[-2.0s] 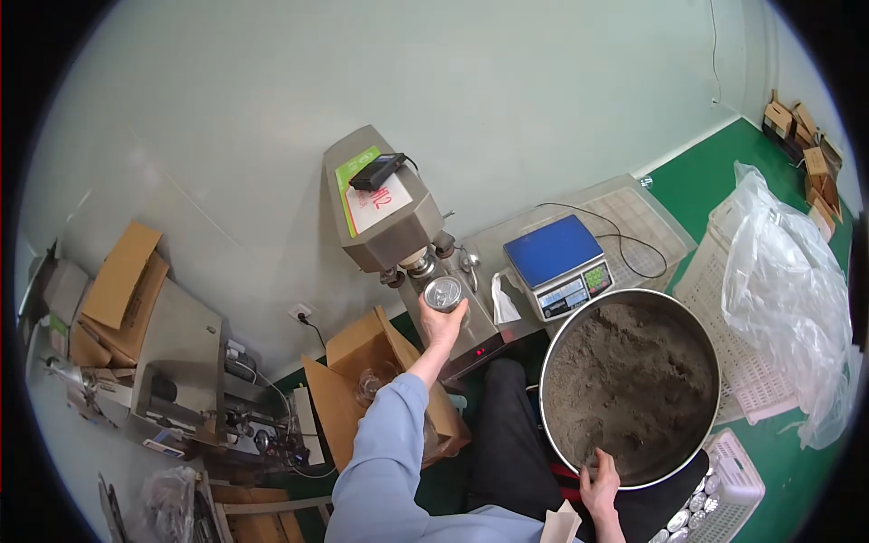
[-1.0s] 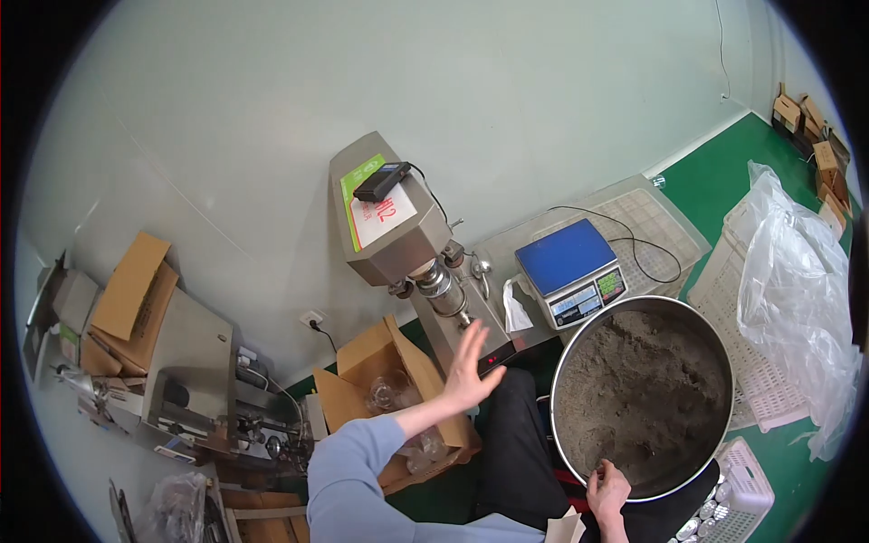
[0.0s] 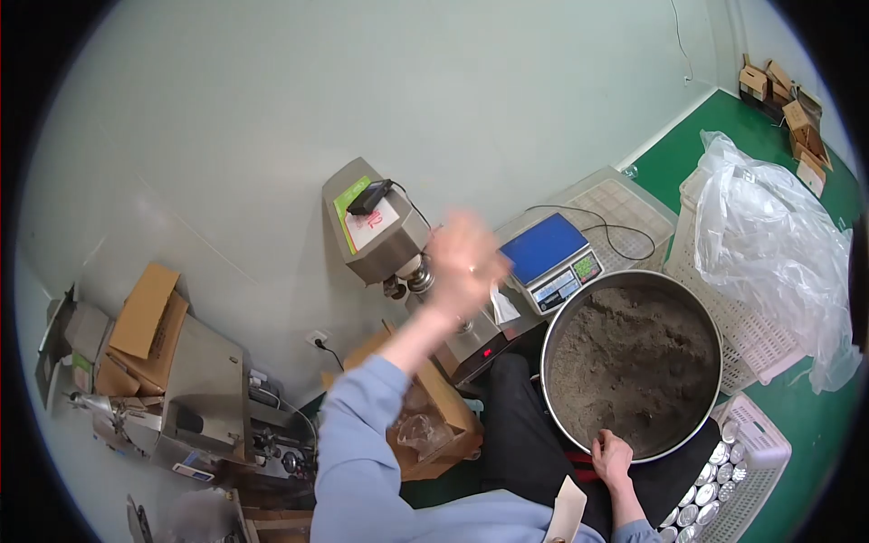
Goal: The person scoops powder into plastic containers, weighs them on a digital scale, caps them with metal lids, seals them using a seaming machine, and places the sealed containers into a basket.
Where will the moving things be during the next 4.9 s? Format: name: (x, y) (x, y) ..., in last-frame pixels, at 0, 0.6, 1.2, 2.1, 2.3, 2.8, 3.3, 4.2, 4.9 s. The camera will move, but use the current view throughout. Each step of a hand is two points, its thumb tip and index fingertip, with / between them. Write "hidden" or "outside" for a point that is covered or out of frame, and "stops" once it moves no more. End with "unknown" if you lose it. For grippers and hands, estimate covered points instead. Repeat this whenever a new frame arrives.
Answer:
left hand: (499, 264)/(491, 241) (593, 430)/(589, 428) (601, 425)/(600, 421) (597, 419)/(590, 423) (597, 419)/(590, 424) (597, 422)/(591, 426) (535, 397)/(535, 382) (450, 405)/(449, 409) (436, 388)/(441, 392)
right hand: (597, 441)/(602, 434) (597, 436)/(600, 439) (599, 435)/(603, 438) (593, 434)/(598, 434) (594, 433)/(599, 434) (593, 433)/(599, 435) (592, 432)/(597, 441) (596, 428)/(599, 425) (567, 425)/(590, 384)

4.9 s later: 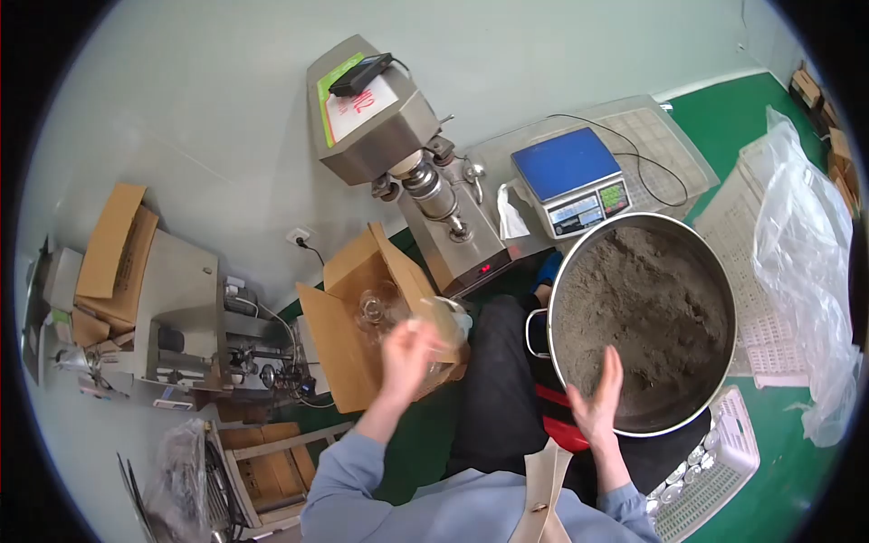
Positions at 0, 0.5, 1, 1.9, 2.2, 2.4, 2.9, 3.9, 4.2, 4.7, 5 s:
powder-filled clear can with metal lid: (433, 194) (433, 194) (431, 193) (589, 353) (618, 425) (616, 437) (620, 452) (660, 462) (679, 475) (691, 483) (698, 515)
clear plastic cap: (437, 326) (584, 390) (595, 394) (642, 392) (633, 424) (642, 434) (653, 461) (677, 477) (688, 483) (697, 495) (701, 520)
left hand: (428, 326)/(433, 331) (548, 307)/(519, 271) (461, 197)/(398, 202) (592, 383)/(590, 331) (604, 455)/(625, 409) (609, 443)/(612, 400) (619, 414)/(623, 418) (664, 440)/(660, 429) (679, 482)/(689, 451) (686, 493)/(715, 458) (646, 431)/(659, 407)
right hand: (573, 387)/(610, 348) (560, 406)/(596, 364) (570, 409)/(604, 370) (612, 408)/(651, 363) (607, 439)/(632, 403) (629, 434)/(649, 406) (636, 468)/(661, 436) (679, 471)/(693, 449) (698, 479)/(699, 460) (714, 486)/(707, 477) (705, 507)/(714, 513)

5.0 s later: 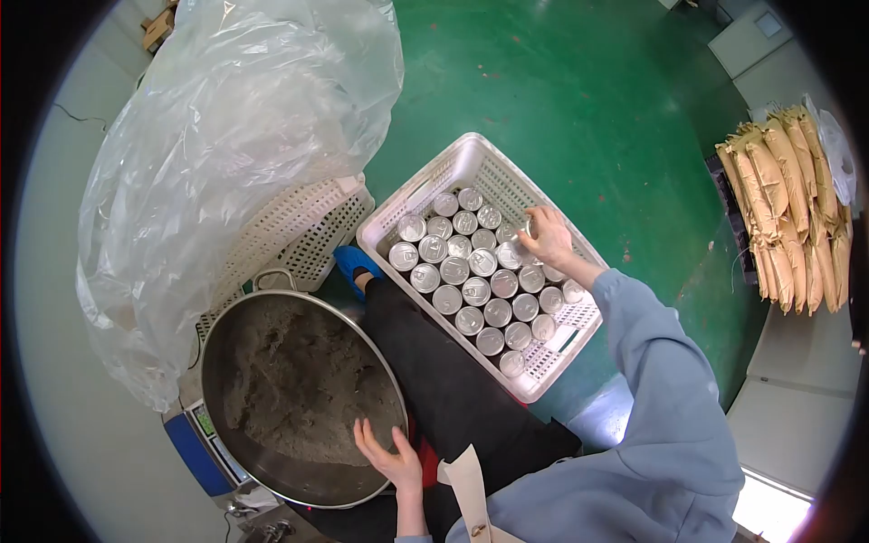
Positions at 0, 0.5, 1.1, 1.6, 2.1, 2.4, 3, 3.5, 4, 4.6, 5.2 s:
left hand: (393, 431)/(364, 421) (391, 426)/(385, 419) (392, 424)/(390, 420) (393, 424)/(393, 420) (393, 424)/(394, 420) (393, 424)/(394, 420) (392, 424)/(393, 421) (393, 425)/(393, 423) (222, 438)/(193, 426) (111, 230)/(102, 225) (109, 228)/(107, 223)
right hand: (520, 233)/(529, 210) (524, 244)/(531, 220) (538, 263)/(535, 240) (517, 252)/(509, 228) (511, 266)/(502, 252) (468, 259)/(459, 235) (438, 270)/(424, 240) (460, 312)/(469, 312) (329, 335)/(322, 299) (333, 309)/(326, 293) (319, 306)/(316, 294)

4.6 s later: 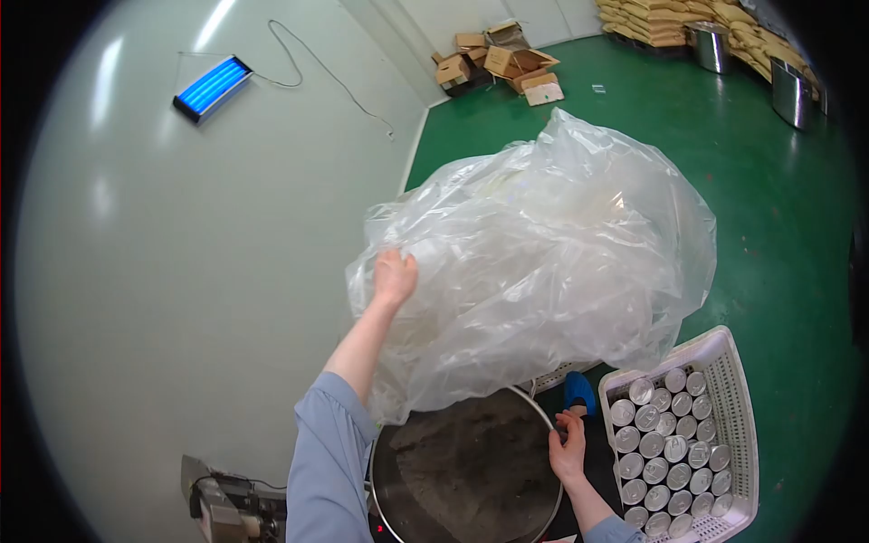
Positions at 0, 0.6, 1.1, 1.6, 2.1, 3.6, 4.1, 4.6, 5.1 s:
open clear plastic jar: hidden hidden (384, 498) (413, 536) (405, 525) (454, 521) (439, 521) (425, 526) (436, 524)
metal scoop: (526, 487) (526, 487) (526, 487) (519, 488) (496, 473) (448, 514) (439, 491) (528, 493) (486, 510)
left hand: (407, 257)/(397, 245) (401, 249)/(399, 243) (393, 518)/(389, 515) outside (415, 538)/(411, 536) (459, 534)/(457, 532) (448, 532)/(446, 534) (434, 537)/(431, 536) (445, 536)/(444, 535)
right hand: (555, 432)/(558, 417) (546, 423)/(549, 413) (549, 441)/(555, 427) (516, 501)/(517, 489) (485, 473)/(495, 470) (440, 503)/(450, 506) (437, 498)/(440, 494) (514, 493)/(519, 497) (483, 490)/(488, 495)

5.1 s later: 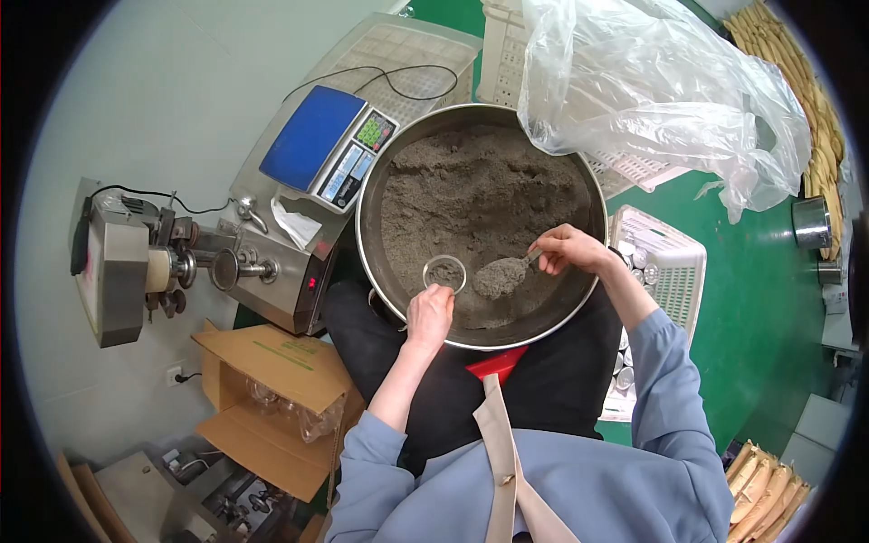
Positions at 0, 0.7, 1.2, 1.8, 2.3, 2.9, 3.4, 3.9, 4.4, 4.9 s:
open clear plastic jar: (444, 277) (479, 285) (453, 285) (452, 299) (451, 292) (482, 289) (472, 301) (468, 301) (471, 309) (484, 297)
metal scoop: (505, 274) (486, 286) (510, 239) (509, 285) (514, 278) (487, 285) (536, 247) (536, 261) (543, 264) (543, 264)
left hand: (452, 297)/(450, 296) (485, 303)/(482, 305) (461, 311)/(457, 308) (455, 324)/(451, 322) (452, 315)/(449, 312) (486, 311)/(480, 309) (473, 324)/(469, 322) (470, 329)/(464, 326) (474, 338)/(468, 335) (485, 324)/(481, 320)
right hand: (538, 242)/(530, 253) (490, 300)/(492, 293) (535, 246)/(538, 242) (518, 279)/(520, 280) (546, 252)/(540, 261) (502, 285)/(509, 285) (556, 254)/(558, 251) (542, 264)/(544, 260) (555, 283)/(559, 259) (491, 322)/(513, 266)

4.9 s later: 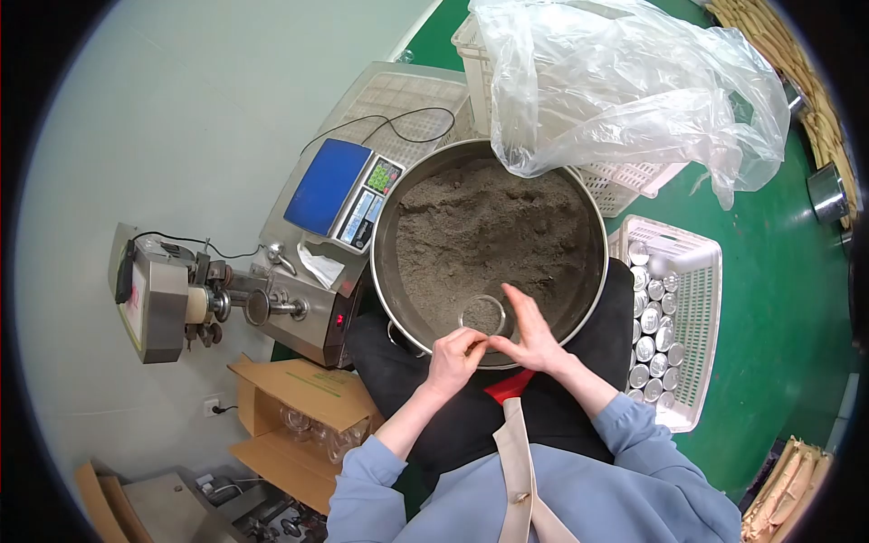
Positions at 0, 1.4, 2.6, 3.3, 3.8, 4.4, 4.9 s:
open clear plastic jar: (485, 318) (324, 215) (308, 208) stops
metal scoop: (547, 283) (547, 283) (547, 283) (547, 283) (539, 275) (495, 282) (400, 214)
left hand: (486, 342)/(483, 340) (329, 224)/(325, 227) (477, 329)/(458, 299) (480, 329)/(473, 334) stops
right hand: (492, 341)/(509, 287) (511, 334)/(510, 314) (509, 336)/(511, 324) (554, 291)/(562, 258) (542, 274)/(551, 272) (517, 261)/(512, 267) (440, 175)/(429, 189)

